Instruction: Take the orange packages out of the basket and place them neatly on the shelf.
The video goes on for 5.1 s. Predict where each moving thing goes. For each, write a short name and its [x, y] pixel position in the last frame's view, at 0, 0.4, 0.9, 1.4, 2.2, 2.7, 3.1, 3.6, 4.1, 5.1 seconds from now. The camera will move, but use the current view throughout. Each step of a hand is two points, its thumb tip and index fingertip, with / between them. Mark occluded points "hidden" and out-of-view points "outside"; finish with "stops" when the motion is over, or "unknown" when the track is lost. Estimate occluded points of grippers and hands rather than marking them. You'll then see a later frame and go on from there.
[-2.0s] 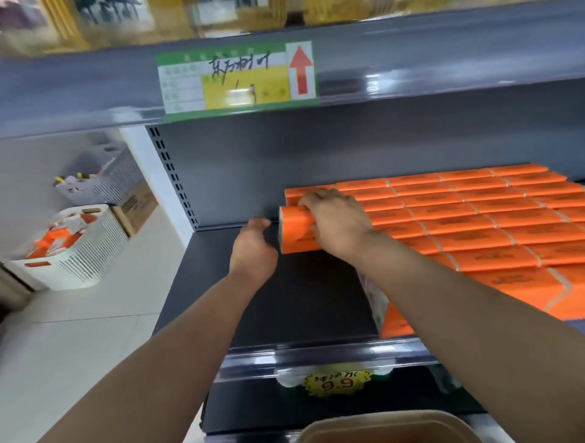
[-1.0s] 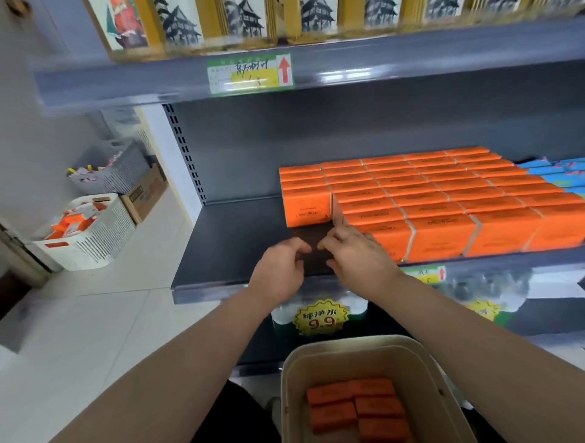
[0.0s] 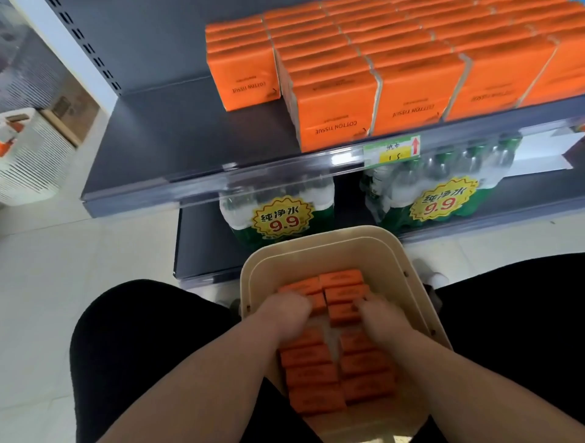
orange tissue pack: [311, 304] [311, 304] [311, 304] [309, 303] [311, 312] [304, 290] [290, 267] [229, 106] [247, 72] [159, 46]
orange tissue pack: [349, 313] [349, 313] [343, 312] [344, 284] [346, 287] [338, 285] [348, 251] [351, 49] [344, 31] [214, 72]
left hand: [305, 311]/[309, 305] [306, 309]/[304, 304] [301, 315]/[307, 309] [306, 308]/[304, 305] [306, 311]/[307, 303] [298, 297]/[296, 283] [281, 268]/[277, 254] [213, 107]/[210, 89] [233, 91]/[237, 66] [215, 157]/[206, 140]
right hand: [360, 309]/[351, 303] [352, 309]/[345, 298] [349, 306]/[343, 300] [350, 299]/[349, 284] [358, 293]/[350, 281] [351, 283]/[340, 268] [365, 256]/[345, 225] [386, 69]/[364, 13] [383, 25]/outside [224, 57]/[194, 18]

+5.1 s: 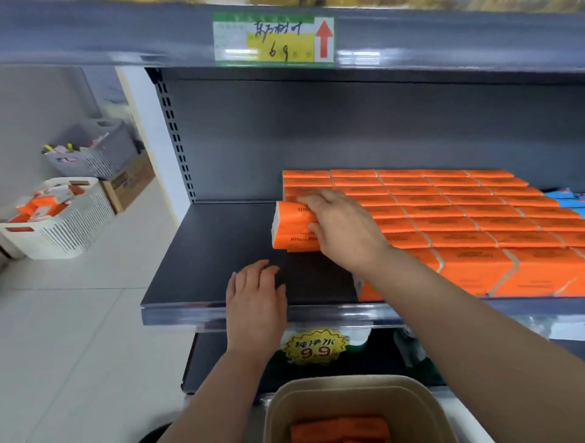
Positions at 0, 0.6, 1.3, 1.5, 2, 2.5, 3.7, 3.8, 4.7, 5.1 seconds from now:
orange tissue pack: [300, 226] [313, 243] [312, 234] stops
orange tissue pack: outside outside outside outside outside outside outside outside [331, 272] [331, 264]
orange tissue pack: outside outside outside outside outside outside outside outside [403, 363] [380, 364]
left hand: [278, 289]/[273, 273] [280, 278]/[274, 262] [327, 401]/[344, 383] outside outside outside outside outside [303, 275]/[303, 250] [299, 255]/[305, 232]
right hand: [314, 221]/[299, 191] [327, 240]/[306, 211] [397, 405]/[382, 369] outside/[402, 441] outside outside outside outside [415, 362]/[397, 326] [387, 358]/[375, 323]

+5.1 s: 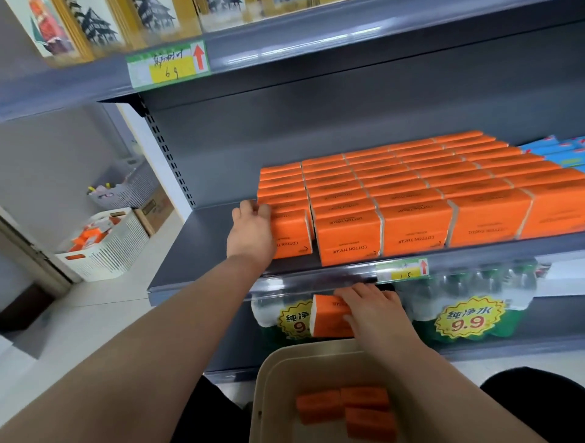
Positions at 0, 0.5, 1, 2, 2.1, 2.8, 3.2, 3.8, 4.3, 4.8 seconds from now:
orange tissue pack: [285, 234] [282, 219] stops
orange tissue pack: [340, 316] [335, 318] [270, 235] [288, 247] stops
orange tissue pack: [319, 406] [319, 406] [319, 406] [319, 406] [319, 406] [319, 406] [319, 406] [321, 399] [326, 418] [318, 385]
orange tissue pack: [370, 425] [370, 425] [370, 425] [370, 425] [370, 425] [370, 425] [361, 423] outside outside [352, 418]
left hand: [260, 231]/[265, 212] [263, 259]/[244, 226] [225, 277]/[222, 243] [254, 295]/[270, 289] [264, 318]/[281, 317] [308, 426]/[314, 418] [307, 440]/[314, 431] [313, 401]/[318, 387] [320, 408]/[320, 398] [319, 392]/[313, 380]
right hand: [341, 309]/[330, 280] [341, 318]/[328, 290] [272, 229]/[261, 205] [319, 290]/[306, 265] [336, 327]/[321, 300] [368, 415]/[361, 403] [364, 414]/[360, 402] outside/[367, 433] [377, 442]/[370, 430] [366, 416]/[353, 397]

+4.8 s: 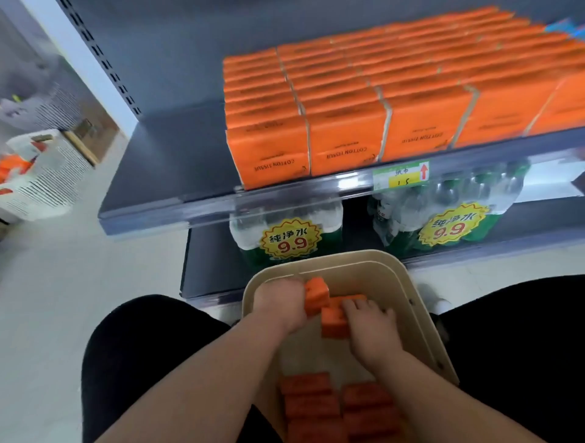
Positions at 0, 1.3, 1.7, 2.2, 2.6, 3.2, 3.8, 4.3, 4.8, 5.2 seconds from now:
orange tissue pack: [307, 297] [180, 109] [197, 84] [201, 82] [195, 66] stops
orange tissue pack: [341, 322] [269, 45] [271, 43] [255, 35] [166, 63] [200, 94] stops
left hand: [310, 304]/[302, 294] [153, 98]/[157, 88] [171, 75]/[179, 58] [180, 88]/[163, 66] [127, 81]/[111, 61] [189, 103]/[168, 95] [177, 91]/[159, 85] [226, 153]/[228, 131] [301, 322]/[306, 314] [305, 354]/[309, 339]
right hand: [356, 319]/[342, 304] [288, 40]/[265, 4] [277, 27]/outside [260, 25]/outside [173, 54]/[154, 33] [237, 58]/[224, 45] [246, 68]/[238, 56] [295, 156]/[286, 133] [370, 335]/[359, 315] [372, 361]/[360, 348]

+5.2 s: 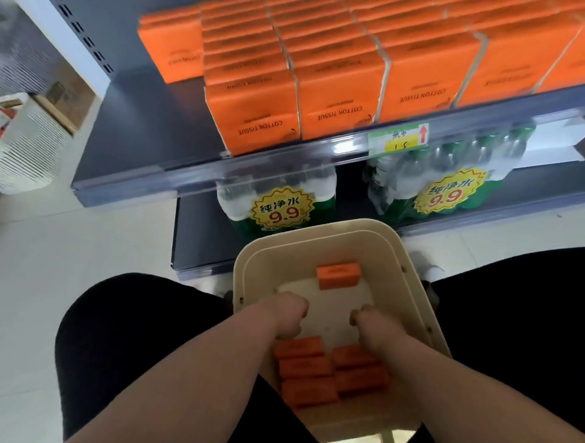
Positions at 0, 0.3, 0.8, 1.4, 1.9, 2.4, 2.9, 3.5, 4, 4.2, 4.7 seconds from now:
orange tissue pack: [298, 347] [298, 347] [298, 347] [306, 346] [303, 339] [295, 271] [249, 174] [155, 99] [179, 58] [180, 54] hidden
orange tissue pack: [355, 356] [355, 356] [345, 343] [348, 333] [346, 327] [337, 280] [332, 186] outside outside outside [135, 41]
left hand: [297, 322]/[302, 308] [297, 320]/[301, 308] [296, 323]/[298, 313] [305, 343]/[305, 332] [298, 336]/[301, 326] [291, 280]/[287, 273] [225, 194]/[217, 166] [121, 89]/[127, 81] [146, 48]/[155, 26] [139, 46]/[134, 15] [102, 68]/[110, 50]
right hand: [363, 327]/[352, 315] [358, 337]/[351, 333] [346, 344]/[344, 328] [356, 332]/[350, 319] [358, 324]/[350, 314] [352, 285]/[343, 266] [357, 194]/[355, 149] outside outside outside [150, 34]/[124, 9]

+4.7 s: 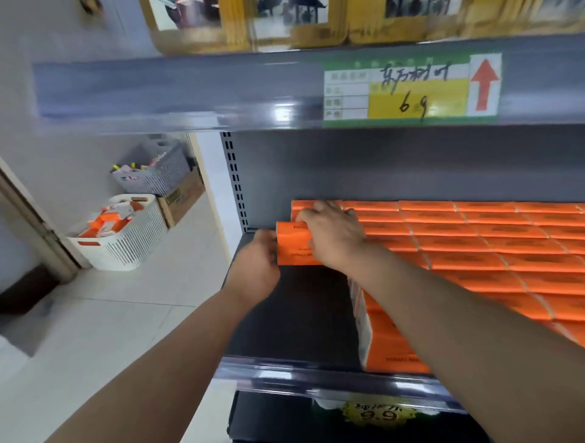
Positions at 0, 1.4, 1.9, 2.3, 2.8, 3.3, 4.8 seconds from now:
orange tissue pack: [302, 244] [323, 270] stops
orange tissue pack: outside outside outside outside outside outside [311, 346]
orange tissue pack: outside outside outside outside outside outside [544, 366]
left hand: [265, 255]/[274, 240] outside outside outside outside outside [283, 345]/[286, 302]
right hand: [313, 237]/[297, 215] outside outside outside outside outside [571, 369]/[529, 297]

